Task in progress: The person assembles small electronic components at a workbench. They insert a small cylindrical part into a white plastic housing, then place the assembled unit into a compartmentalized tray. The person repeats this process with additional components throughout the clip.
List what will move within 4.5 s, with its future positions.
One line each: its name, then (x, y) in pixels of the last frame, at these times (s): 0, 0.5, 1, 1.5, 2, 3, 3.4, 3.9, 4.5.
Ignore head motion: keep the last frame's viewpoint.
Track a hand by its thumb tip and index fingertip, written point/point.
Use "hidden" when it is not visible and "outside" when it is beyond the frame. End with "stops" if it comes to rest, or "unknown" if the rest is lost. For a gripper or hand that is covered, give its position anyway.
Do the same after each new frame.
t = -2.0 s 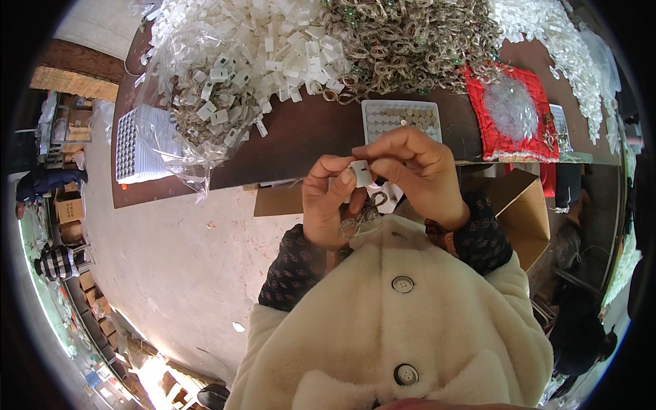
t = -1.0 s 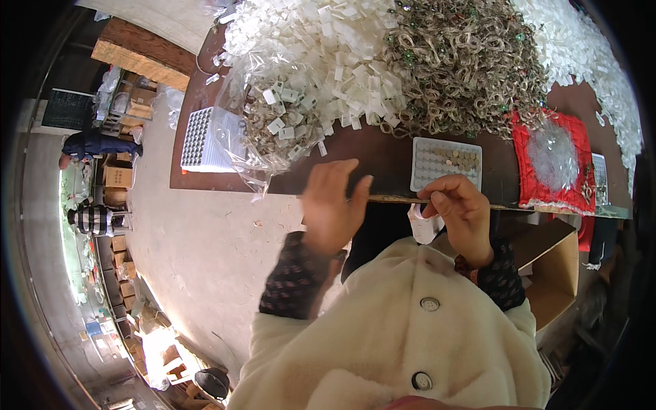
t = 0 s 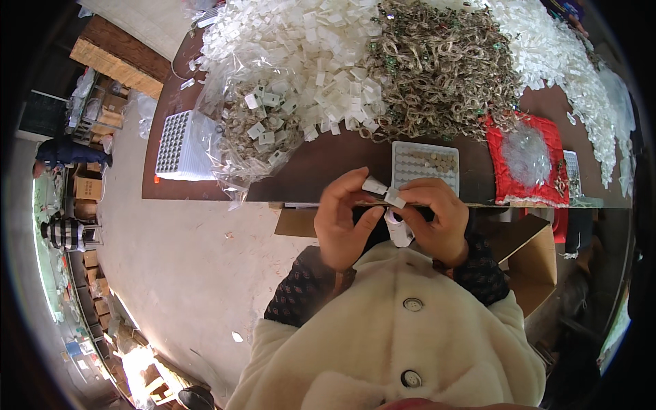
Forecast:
white hinged plastic housing: (385, 193) (346, 185) (338, 187) (350, 179) (370, 197) (378, 191) (368, 187) (366, 187) (372, 184)
coiled light wire with green circuit board: hidden hidden hidden (400, 118) (403, 184) (410, 221) (402, 221) (393, 221) hidden
left hand: (378, 205)/(373, 187) (348, 193)/(358, 179) (341, 194)/(351, 182) (349, 188)/(362, 174) (378, 214)/(381, 190) (385, 211)/(376, 185) (378, 208)/(362, 194) (369, 206)/(357, 196) (367, 200)/(363, 190)
right hand: (394, 208)/(400, 194) (390, 132)/(389, 124) (363, 134)/(375, 129) (402, 120)/(405, 126) (407, 188)/(405, 174) (401, 206)/(403, 198) (389, 213)/(391, 202) (392, 207)/(402, 199) (392, 214)/(390, 198)

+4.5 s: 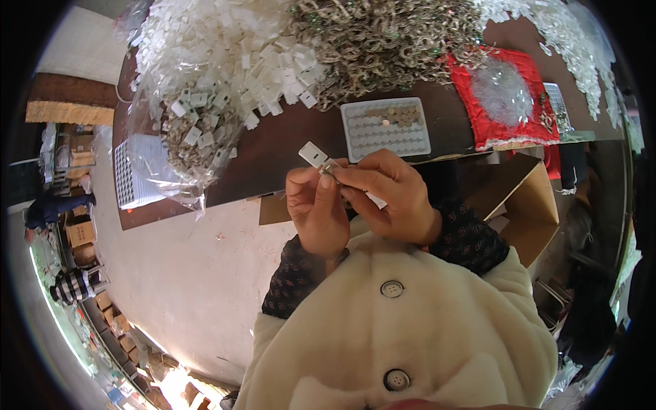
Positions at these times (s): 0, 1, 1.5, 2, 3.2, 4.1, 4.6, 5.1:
white hinged plastic housing: (321, 161) (328, 152) (330, 154) (328, 146) (354, 170) (358, 174) (383, 166) (392, 172)
coiled light wire with green circuit board: hidden (347, 186) (345, 195) (350, 193) (345, 221) (361, 211) (379, 199) (385, 205)
left hand: (320, 180)/(313, 169) (323, 170)/(322, 160) (329, 175)/(324, 163) (328, 168)/(326, 159) (341, 185)/(341, 176) (343, 173)/(370, 159) (368, 162)/(375, 166) (374, 168)/(381, 164)
right hand: (353, 189)/(344, 173) (385, 121)/(378, 109) (357, 175)/(344, 161) (355, 178)/(335, 159) (364, 164)/(356, 143) (376, 183)/(377, 176) (485, 123)/(487, 116) (425, 164)/(414, 154)

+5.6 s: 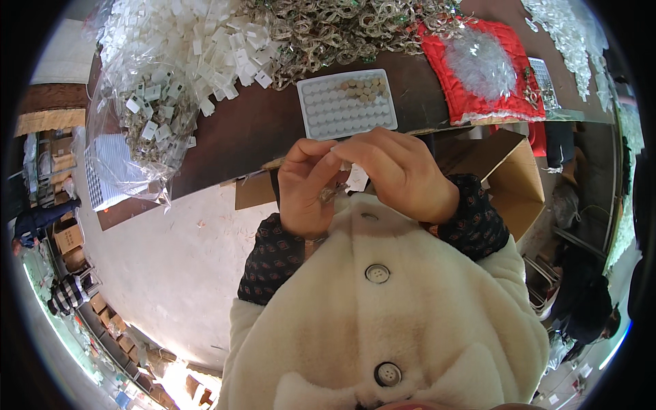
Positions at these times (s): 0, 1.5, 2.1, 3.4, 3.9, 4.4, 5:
white hinged plastic housing: hidden (235, 153) hidden hidden (273, 169) (271, 171) (268, 176)
coiled light wire with green circuit board: hidden (241, 116) (291, 157) (348, 138) (327, 162) (361, 151) (340, 183)
left hand: (330, 156)/(330, 147) (247, 142)/(243, 127) (265, 154)/(277, 152) (269, 147)/(274, 154) (309, 158)/(287, 132) (308, 158)/(290, 142) (300, 161)/(279, 148)
right hand: (364, 159)/(346, 149) (282, 97)/(266, 91) (289, 156)/(262, 140) (319, 144)/(312, 128) (321, 142)/(316, 126) (322, 149)/(321, 139) (320, 170)/(310, 150)

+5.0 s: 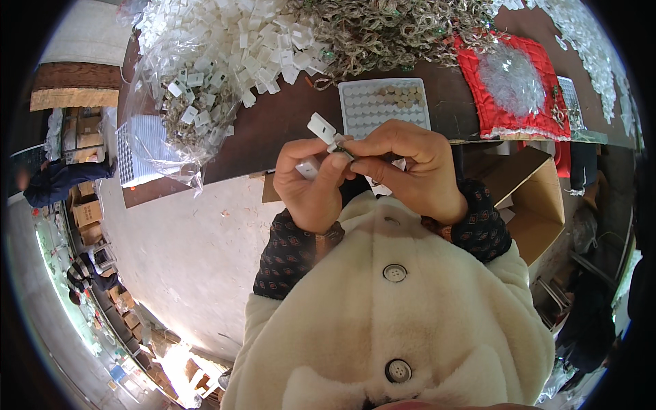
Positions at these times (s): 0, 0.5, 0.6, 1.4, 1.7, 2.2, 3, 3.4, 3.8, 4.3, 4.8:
white hinged plastic housing: (306, 169) (309, 163) (311, 163) (311, 170) (306, 165) (311, 169) (308, 169) (319, 163) (329, 157) (334, 159) (341, 161)
coiled light wire with green circuit board: (375, 182) hidden hidden hidden (379, 177) (380, 158) (373, 160) (358, 165) (372, 170) (376, 175) (380, 181)
white hinged plastic housing: (327, 133) (322, 127) (325, 127) (330, 125) (327, 129) (324, 136) (319, 137) (339, 133) (346, 132) (359, 132) (366, 130)
left hand: (338, 158)/(320, 144) (327, 151)/(319, 137) (329, 149)/(325, 133) (335, 150)/(336, 127) (334, 154)/(325, 132) (335, 153)/(314, 143) (323, 160)/(310, 149) (340, 156)/(335, 145) (341, 149)/(341, 138) (352, 154)/(351, 140) (359, 155)/(359, 142)
right hand: (357, 168)/(350, 148) (357, 153)/(347, 140) (357, 155)/(346, 141) (357, 152)/(348, 142) (360, 163)/(351, 144) (355, 161)/(347, 136) (348, 162)/(343, 141) (369, 166)/(355, 144) (410, 105)/(404, 94) (390, 136)/(385, 127) (384, 158)/(371, 141)

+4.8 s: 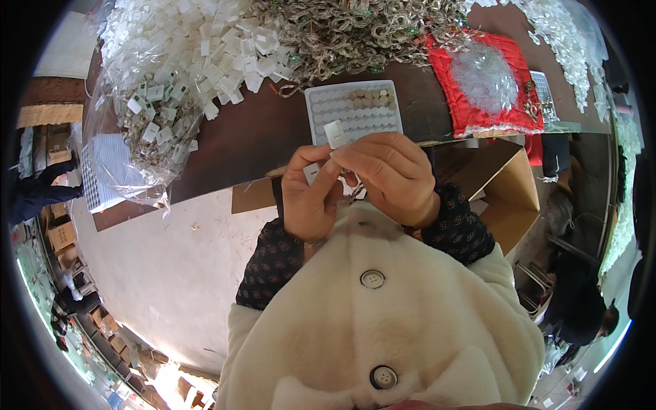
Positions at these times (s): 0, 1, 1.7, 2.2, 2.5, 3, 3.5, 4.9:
coiled light wire with green circuit board: (354, 191) (355, 196) (343, 203) (336, 202) (333, 202) (356, 198) (349, 203) (317, 197)
white hinged plastic housing: (336, 137) (336, 149) (337, 162) (333, 167) (329, 164) (351, 162) (348, 165) (304, 160)
left hand: (330, 164)/(329, 151) (326, 169)/(325, 159) (316, 168)/(324, 162) (315, 164)/(325, 163) (297, 161)/(332, 150) (331, 156)/(352, 155) (337, 162)/(350, 153) (289, 151)/(305, 148)
right hand: (357, 167)/(343, 151) (351, 158)/(351, 153) (343, 157)/(338, 144) (343, 172)/(341, 168) (364, 188)/(353, 170) (466, 107)/(469, 101) (472, 100)/(475, 93) (346, 116)/(337, 101)

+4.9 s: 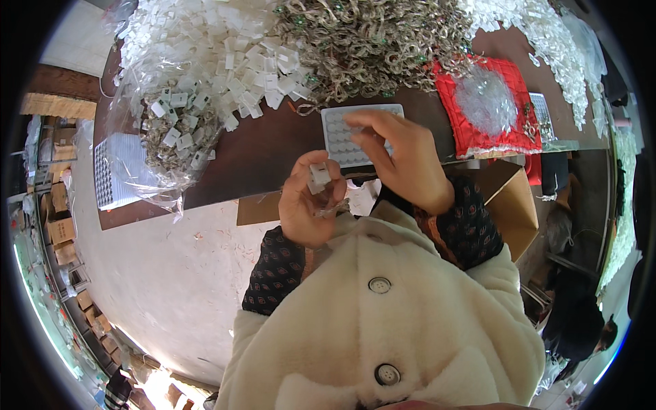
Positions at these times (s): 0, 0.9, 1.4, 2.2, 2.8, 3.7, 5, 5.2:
coiled light wire with green circuit board: hidden (326, 77) (366, 150) (382, 155) (369, 191) (366, 196) (333, 193) (340, 193)
white hinged plastic housing: hidden hidden hidden (279, 97) (322, 159) (313, 162) stops
left hand: (306, 166)/(320, 164) (283, 166)/(289, 169) (212, 111)/(200, 103) (281, 111)/(275, 92) (326, 178)/(315, 157) (325, 185)/(305, 172) (307, 185)/(301, 172) (306, 178)/(302, 167)
right hand: (360, 136)/(352, 122) (313, 78)/(316, 70) (364, 132)/(362, 124) (382, 146)/(380, 139) (361, 171)/(358, 159) (345, 192)/(336, 174) (339, 201)/(326, 176) (393, 143)/(386, 130)

